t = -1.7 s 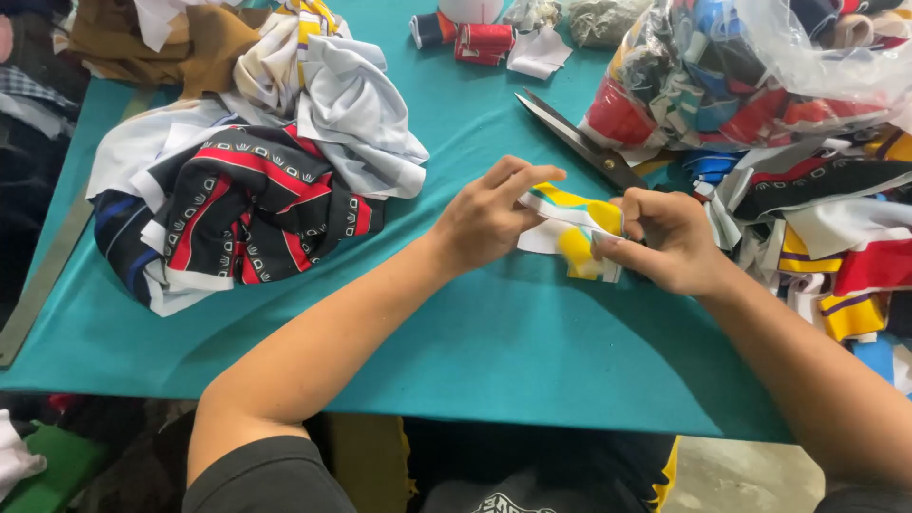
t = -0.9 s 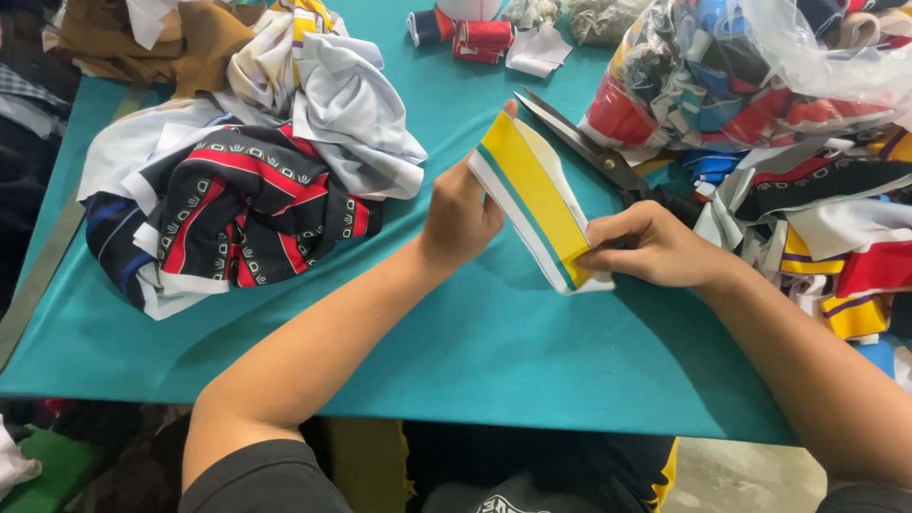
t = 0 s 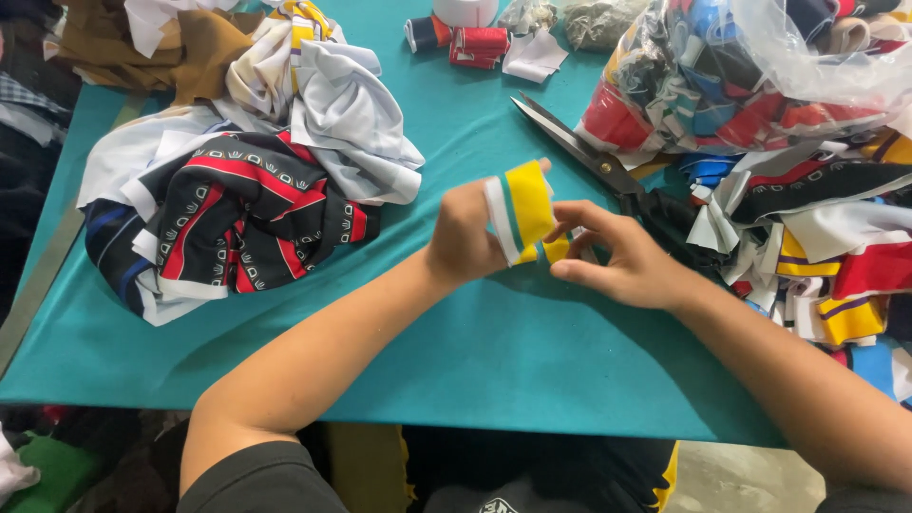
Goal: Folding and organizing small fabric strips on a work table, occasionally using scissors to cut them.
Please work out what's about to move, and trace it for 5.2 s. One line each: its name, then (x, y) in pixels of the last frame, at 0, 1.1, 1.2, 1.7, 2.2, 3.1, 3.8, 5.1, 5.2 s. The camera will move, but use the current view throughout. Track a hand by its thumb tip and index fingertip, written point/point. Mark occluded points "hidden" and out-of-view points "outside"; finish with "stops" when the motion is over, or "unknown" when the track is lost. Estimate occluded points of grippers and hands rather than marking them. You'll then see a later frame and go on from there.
yellow, green and white striped fabric strip: (523, 211) (554, 212) (552, 205) (552, 255) (548, 243) (526, 200) (568, 242) (554, 250) (545, 247)
left hand: (558, 217)/(532, 204) (525, 204)/(511, 199) (531, 213)/(517, 203) (561, 262)/(582, 248) (540, 228)/(553, 215) (493, 150)/(485, 151) (577, 253)/(584, 207) (534, 225)/(523, 229) (537, 211)/(527, 225)
right hand: (548, 269)/(536, 214) (569, 220)/(567, 218) (568, 211)/(564, 202) (550, 252)/(533, 205) (551, 253)/(549, 243) (556, 237)/(561, 249) (574, 236)/(572, 261) (559, 235)/(547, 238) (561, 234)/(545, 222)

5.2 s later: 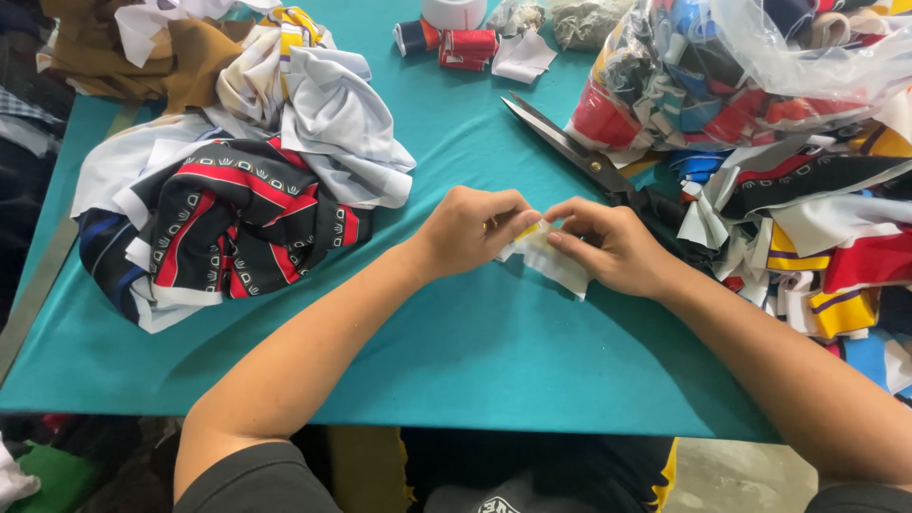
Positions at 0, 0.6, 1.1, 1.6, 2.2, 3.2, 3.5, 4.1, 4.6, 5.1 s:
yellow, green and white striped fabric strip: (539, 248) (522, 249) (542, 253) (523, 248) (528, 251) (512, 265) (521, 242) (520, 222) (522, 228) (521, 234)
left hand: (529, 212)/(520, 226) (556, 245)/(529, 242) (550, 243)/(541, 236) (554, 253)/(547, 234) (550, 253)/(533, 249) (530, 256)/(512, 268) (522, 231)/(506, 242) (522, 201)/(515, 198) (533, 206)/(536, 196) (540, 224)/(536, 215)
right hand: (554, 234)/(538, 223) (540, 259)/(543, 267) (557, 242)/(564, 268) (555, 243)/(562, 269) (553, 237)/(564, 260) (537, 269)/(546, 272) (555, 242)/(553, 244) (563, 211)/(560, 208) (553, 223)/(548, 214) (557, 213)/(548, 216)

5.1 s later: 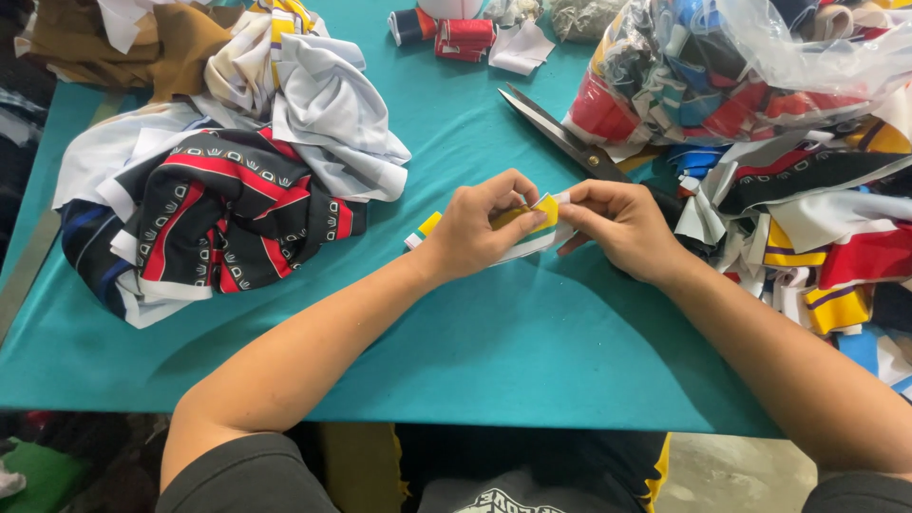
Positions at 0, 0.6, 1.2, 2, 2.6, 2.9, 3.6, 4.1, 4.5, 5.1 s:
yellow, green and white striped fabric strip: (519, 228) (524, 228) (521, 227) (549, 198) (531, 197) (520, 197) (513, 201) (511, 204) (503, 193) (511, 199)
left hand: (538, 218)/(534, 209) (543, 222)/(549, 212) (546, 226)/(541, 209) (525, 196)/(521, 191) (437, 232)/(439, 238) (421, 220)/(405, 224) (400, 223)/(399, 209) (394, 218)/(404, 207) (404, 189)/(396, 181) (410, 196)/(406, 175)
right hand: (555, 206)/(546, 210) (553, 218)/(545, 220) (546, 233)/(541, 233) (627, 160)/(612, 162) (638, 145)/(627, 145) (632, 153)/(629, 150) (614, 183)/(603, 146) (605, 190)/(600, 195) (606, 192)/(592, 190) (609, 180)/(601, 169)

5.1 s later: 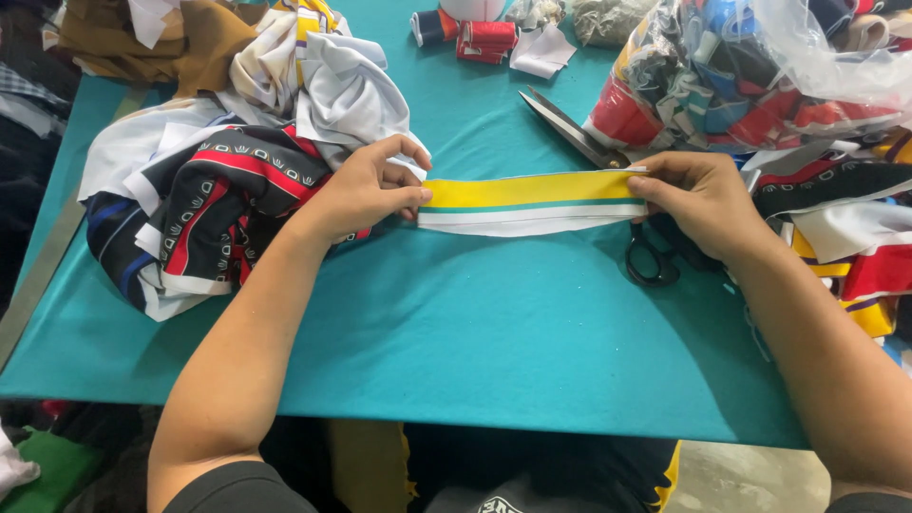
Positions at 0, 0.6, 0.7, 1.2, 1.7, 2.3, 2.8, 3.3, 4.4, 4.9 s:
yellow, green and white striped fabric strip: (532, 201) (541, 233) (542, 232) (489, 250) (446, 270) (472, 255) (475, 256) (495, 237) (513, 234) (520, 231)
left hand: (432, 195)/(428, 175) (441, 258)/(425, 234) (445, 260)/(433, 237) (443, 252)/(440, 236) (445, 229)/(442, 233) (446, 264)/(441, 243) (459, 257)/(456, 246) (470, 244)/(481, 217) (487, 236)/(488, 229) (479, 228)/(481, 211)
right hand: (631, 184)/(622, 173) (633, 189)/(619, 186) (631, 192)/(615, 181) (521, 213)/(504, 197) (433, 252)/(420, 205) (546, 278)/(546, 219) (504, 253)/(483, 188) (533, 233)/(511, 206) (563, 233)/(554, 226) (574, 226)/(565, 213)

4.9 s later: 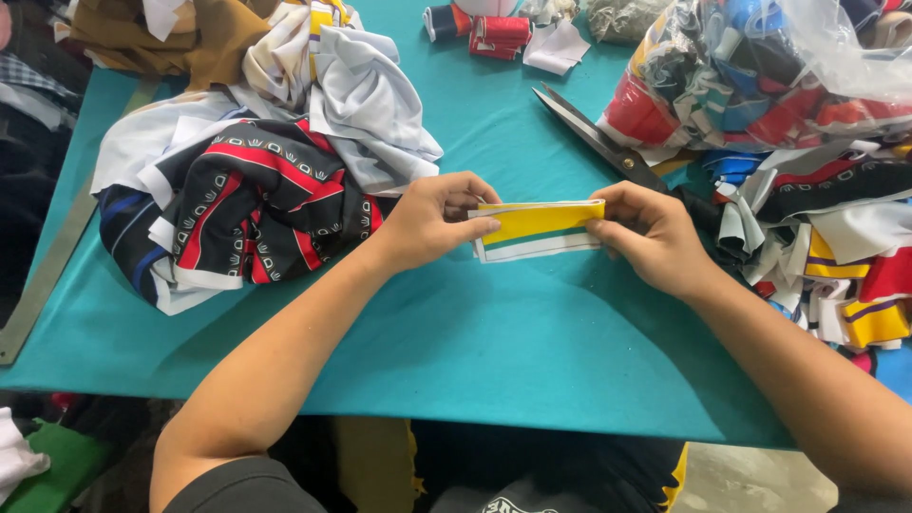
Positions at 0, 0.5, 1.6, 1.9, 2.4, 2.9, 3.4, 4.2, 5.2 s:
yellow, green and white striped fabric strip: (537, 228) (536, 234) (538, 239) (539, 238) (537, 239) (579, 202) (567, 189) (575, 201) (493, 228)
left hand: (496, 225)/(498, 208) (493, 224)/(481, 204) (536, 264)/(517, 257) (538, 270)/(528, 265) (529, 249)/(528, 262) (483, 231)/(480, 221) (472, 212)/(463, 179) (485, 214)/(491, 205) (485, 200)/(486, 196)
right hand: (591, 223)/(583, 210) (584, 238)/(573, 205) (534, 298)/(527, 274) (525, 294)/(531, 280) (541, 265)/(559, 285) (671, 194)/(654, 202) (682, 160)/(672, 161) (667, 159)/(667, 156) (500, 206)/(482, 213)

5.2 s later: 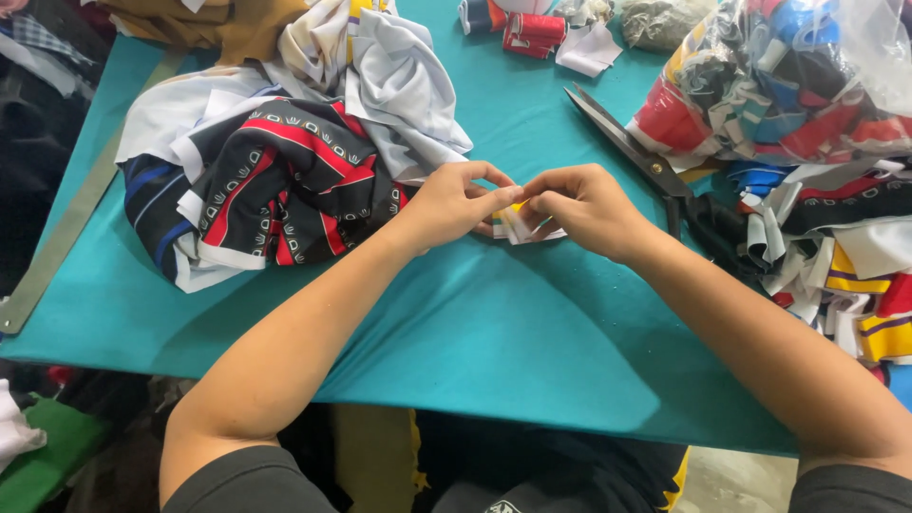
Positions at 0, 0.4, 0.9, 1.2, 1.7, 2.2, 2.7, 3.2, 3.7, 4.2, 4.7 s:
yellow, green and white striped fabric strip: (524, 222) (538, 214) (573, 225) (571, 239) (566, 233) (573, 232) (583, 225) (575, 245) (554, 252) (560, 252) (574, 257)
left hand: (520, 194)/(517, 191) (509, 217)/(520, 191) (526, 219)/(546, 217) (526, 227)/(535, 226) (518, 223)/(525, 223) (520, 226)/(527, 226) (533, 241)/(550, 216) (550, 260)/(560, 257) (549, 252)/(556, 258) (564, 252)/(560, 258) (562, 252)/(556, 256)
right hand: (534, 201)/(514, 207) (542, 216)/(524, 181) (601, 238)/(607, 226) (602, 246)/(607, 238) (608, 237)/(611, 230) (607, 236)/(605, 224) (626, 208)/(623, 206) (612, 220)/(613, 210) (553, 269)/(553, 266) (555, 272)/(552, 273) (578, 252)/(567, 243)

